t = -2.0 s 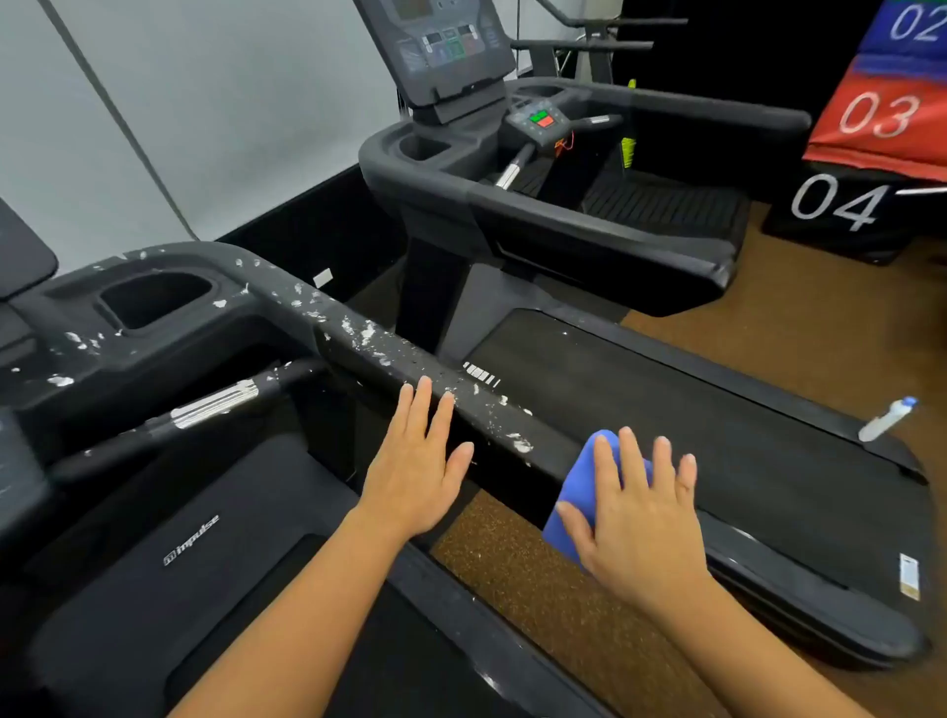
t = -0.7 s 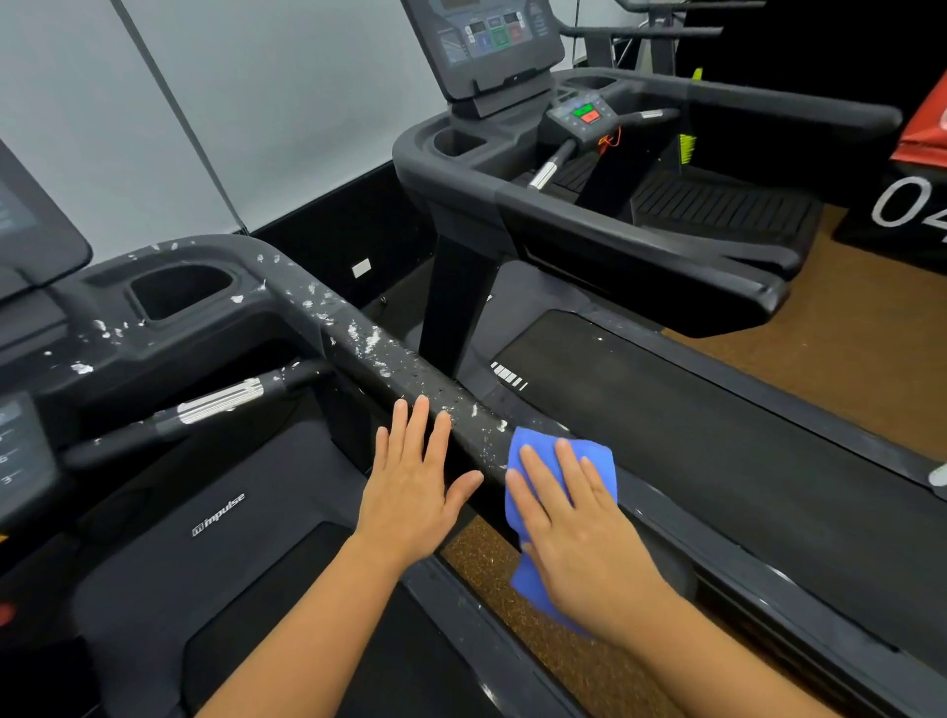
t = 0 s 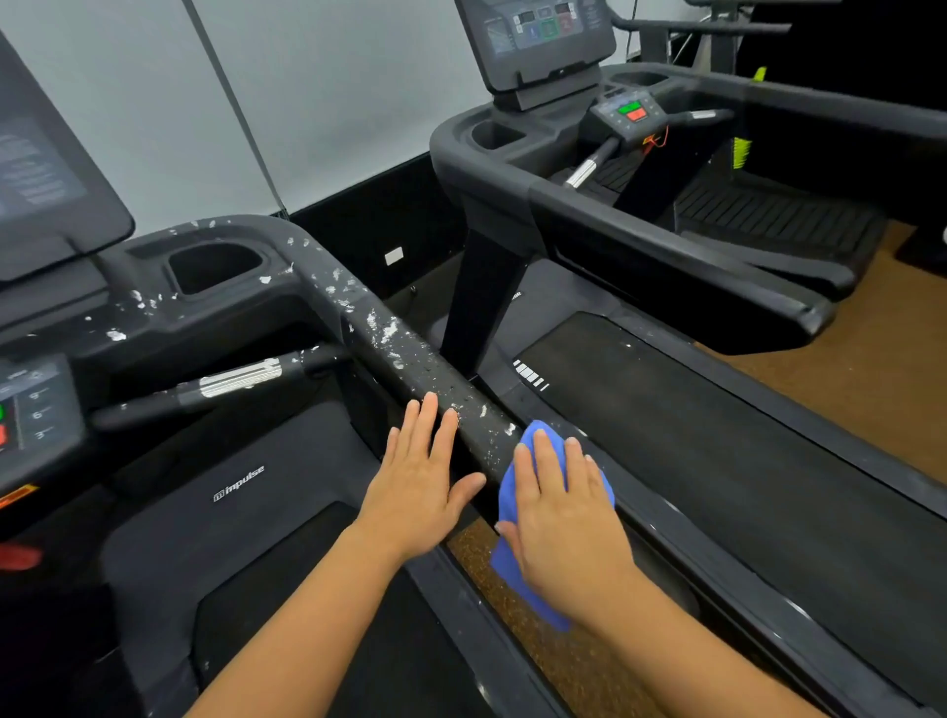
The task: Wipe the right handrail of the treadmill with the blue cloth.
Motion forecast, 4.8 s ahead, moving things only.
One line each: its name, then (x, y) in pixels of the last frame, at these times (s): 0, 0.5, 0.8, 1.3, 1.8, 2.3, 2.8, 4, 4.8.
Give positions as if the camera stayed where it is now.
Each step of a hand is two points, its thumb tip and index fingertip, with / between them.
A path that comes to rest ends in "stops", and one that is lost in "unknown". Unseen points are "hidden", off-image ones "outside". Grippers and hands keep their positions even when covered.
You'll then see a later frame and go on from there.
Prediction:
blue cloth: (547, 515) (532, 501) (549, 531) (544, 494) (549, 499) (532, 509) (544, 523) (520, 484) (466, 466)
left hand: (482, 474)/(447, 403) (472, 470)/(449, 406) (446, 446)/(434, 387) (434, 447)/(425, 385) (441, 445)/(424, 390) (443, 446)/(423, 385) (443, 447)/(423, 386) (422, 397)/(414, 350) (417, 398)/(416, 354)
right hand: (507, 530)/(537, 466) (495, 527)/(519, 454) (516, 545)/(551, 466) (507, 549)/(516, 461) (505, 564)/(543, 464) (501, 523)/(548, 467) (518, 534)/(559, 477) (493, 554)/(486, 474) (458, 562)/(436, 516)

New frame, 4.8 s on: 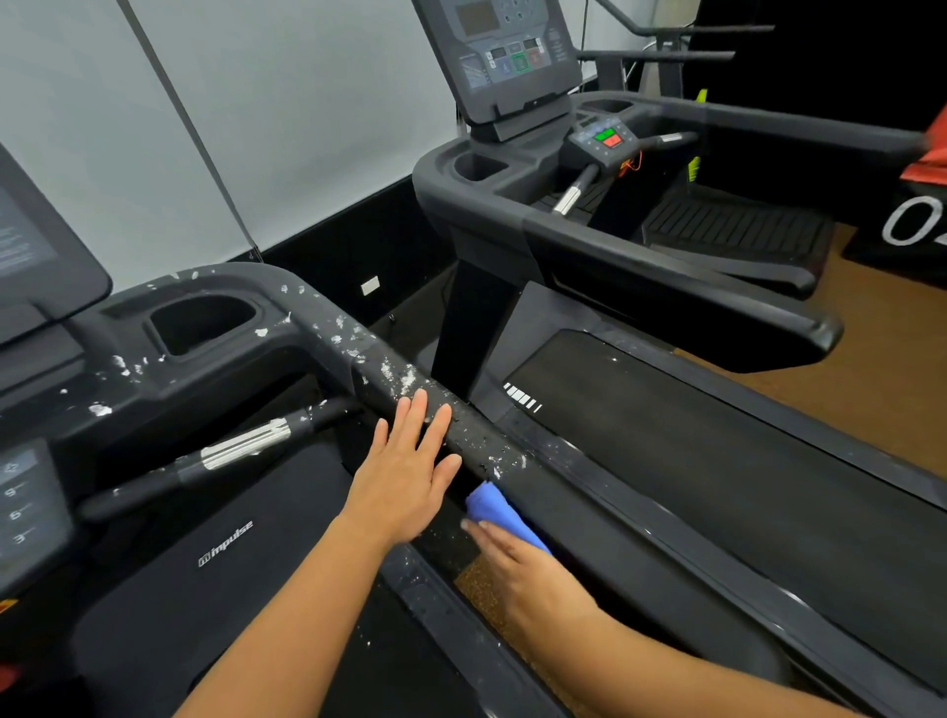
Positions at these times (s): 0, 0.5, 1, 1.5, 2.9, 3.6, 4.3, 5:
blue cloth: (505, 518) (569, 524) (538, 518) (528, 508) (517, 500) (479, 476) (487, 467) (469, 459)
left hand: (453, 455)/(441, 404) (466, 451)/(444, 399) (463, 455)/(445, 395) (450, 453)/(445, 395) (427, 426)/(395, 379) (428, 427)/(396, 379) (415, 430)/(400, 376) (405, 421)/(382, 372)
right hand: (511, 628)/(479, 578) (534, 557)/(565, 506) (503, 528)/(541, 491) (499, 516)/(528, 474) (489, 524)/(496, 462) (439, 446)/(479, 388) (459, 444)/(466, 395) (438, 490)/(459, 399)

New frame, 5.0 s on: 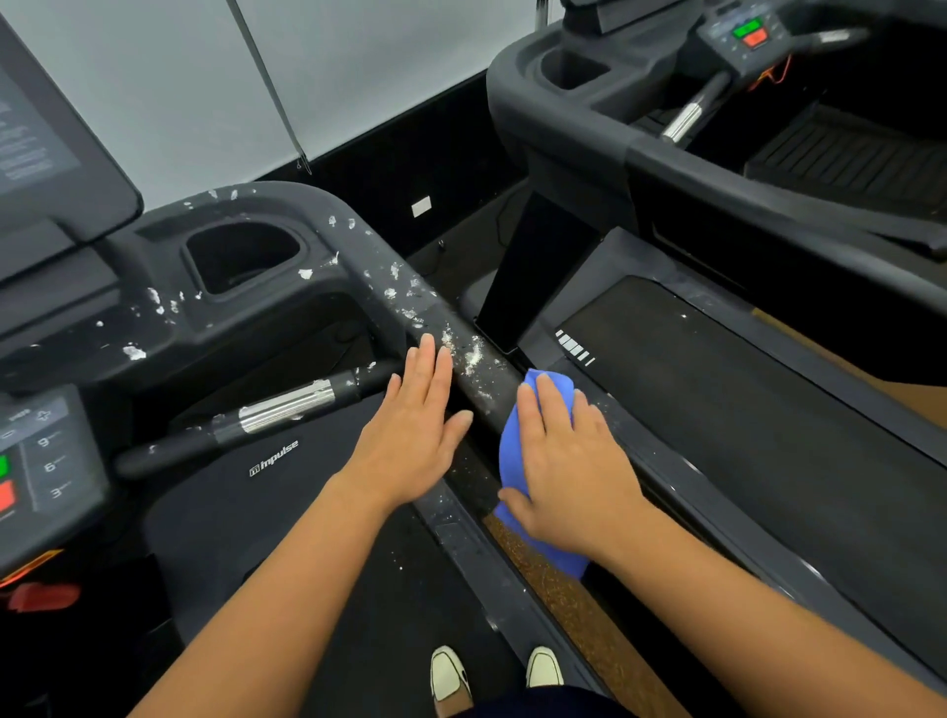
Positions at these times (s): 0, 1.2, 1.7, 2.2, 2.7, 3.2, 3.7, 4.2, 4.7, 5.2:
blue cloth: (540, 466) (554, 456) (538, 475) (546, 461) (511, 447) (483, 425) (476, 397) (468, 391) (464, 389) (468, 403)
left hand: (467, 410)/(443, 346) (460, 383)/(438, 327) (460, 382)/(438, 326) (456, 383)/(437, 326) (427, 366)/(414, 311) (429, 372)/(412, 318) (430, 370)/(412, 320) (428, 372)/(410, 317) (418, 380)/(409, 314) (418, 380)/(411, 314)
right hand: (500, 498)/(534, 389) (528, 534)/(555, 428) (503, 451)/(548, 397) (529, 394)/(556, 426) (468, 416)/(527, 370) (443, 412)/(502, 339) (433, 401)/(467, 331) (430, 403)/(454, 331) (428, 422)/(440, 336) (440, 425)/(446, 357)

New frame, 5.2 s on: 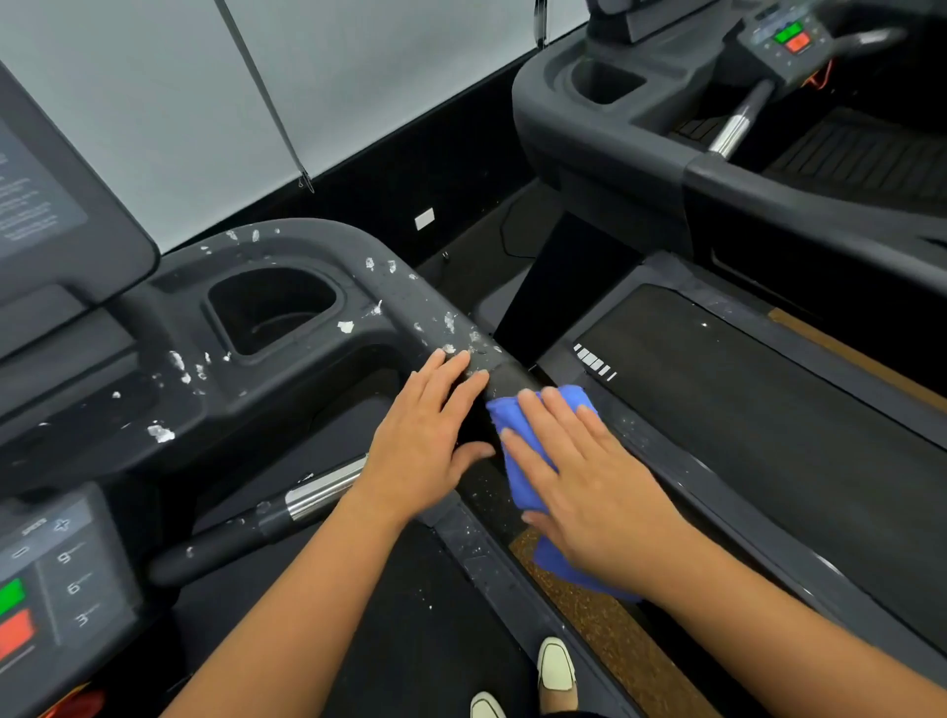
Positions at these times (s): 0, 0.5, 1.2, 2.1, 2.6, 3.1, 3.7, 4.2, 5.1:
blue cloth: (553, 481) (544, 467) (507, 426) (496, 428) (538, 461) (542, 436) (510, 426) (477, 394) (477, 391)
left hand: (485, 449)/(475, 375) (426, 449)/(401, 418) stops
right hand: (523, 510)/(521, 426) (511, 458)/(519, 396) (486, 461)/(467, 385) (492, 519)/(460, 463) (510, 456)/(535, 397) (514, 385)/(538, 400) (482, 377)/(518, 346) (439, 363)/(485, 315) (440, 377)/(458, 323)

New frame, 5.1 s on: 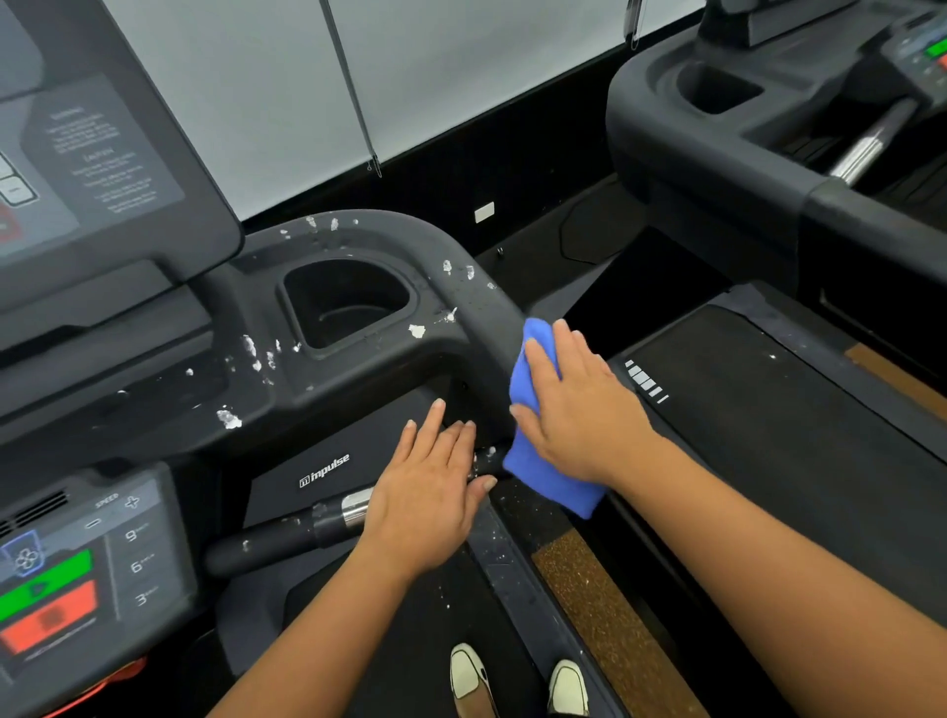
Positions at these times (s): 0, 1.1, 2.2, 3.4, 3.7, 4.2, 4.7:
blue cloth: (550, 420) (524, 401) (515, 383) (513, 384) (528, 411) (520, 390) (494, 349)
left hand: (488, 473)/(462, 431) (456, 473)/(429, 429) (455, 476)/(430, 425) (454, 470)/(429, 423) (449, 474)/(426, 411) (388, 374)/(355, 324) (391, 348)/(364, 310)
right hand: (514, 401)/(536, 343) (496, 393)/(495, 330) (487, 392)/(490, 326) (486, 364)/(522, 307) (503, 395)/(520, 348) (489, 369)/(511, 317) (463, 316)/(505, 282)

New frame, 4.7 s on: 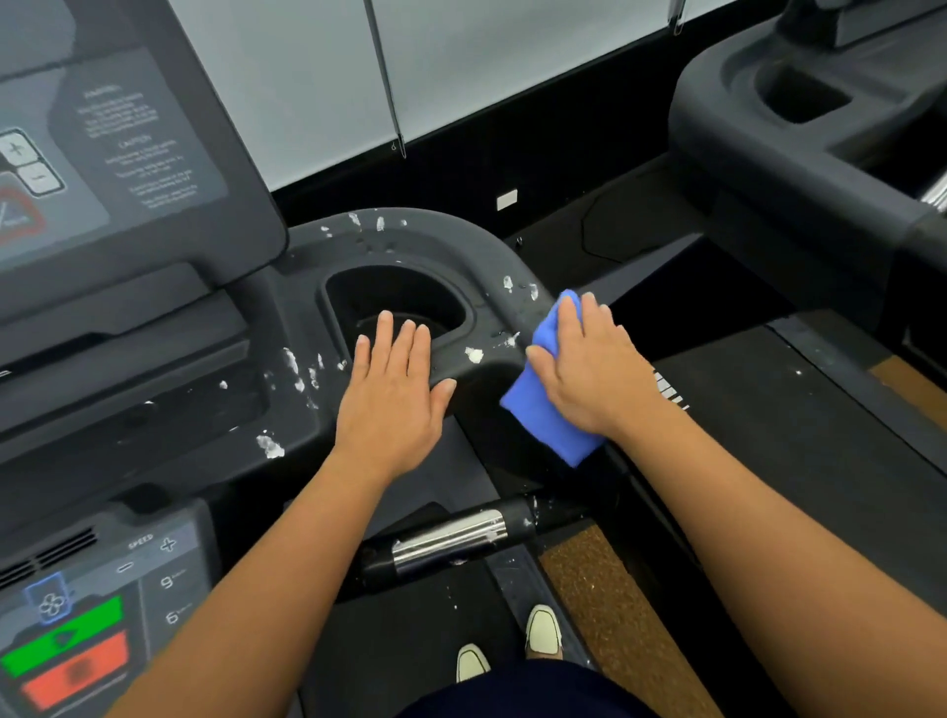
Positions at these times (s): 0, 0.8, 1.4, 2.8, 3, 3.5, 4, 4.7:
blue cloth: (559, 382) (538, 354) (494, 314) (462, 374) (497, 355) (560, 399) (551, 382) (496, 305)
left hand: (449, 376)/(416, 327) (447, 378)/(415, 334) (446, 380)/(415, 337) (426, 392)/(384, 325) (436, 389)/(388, 318) (435, 386)/(392, 321) (443, 370)/(404, 318) (444, 373)/(405, 328)
right hand: (534, 347)/(572, 306) (512, 326)/(544, 275) (457, 302)/(485, 246) (447, 400)/(406, 345) (479, 372)/(447, 309) (536, 405)/(540, 363) (500, 384)/(518, 331) (453, 288)/(484, 244)

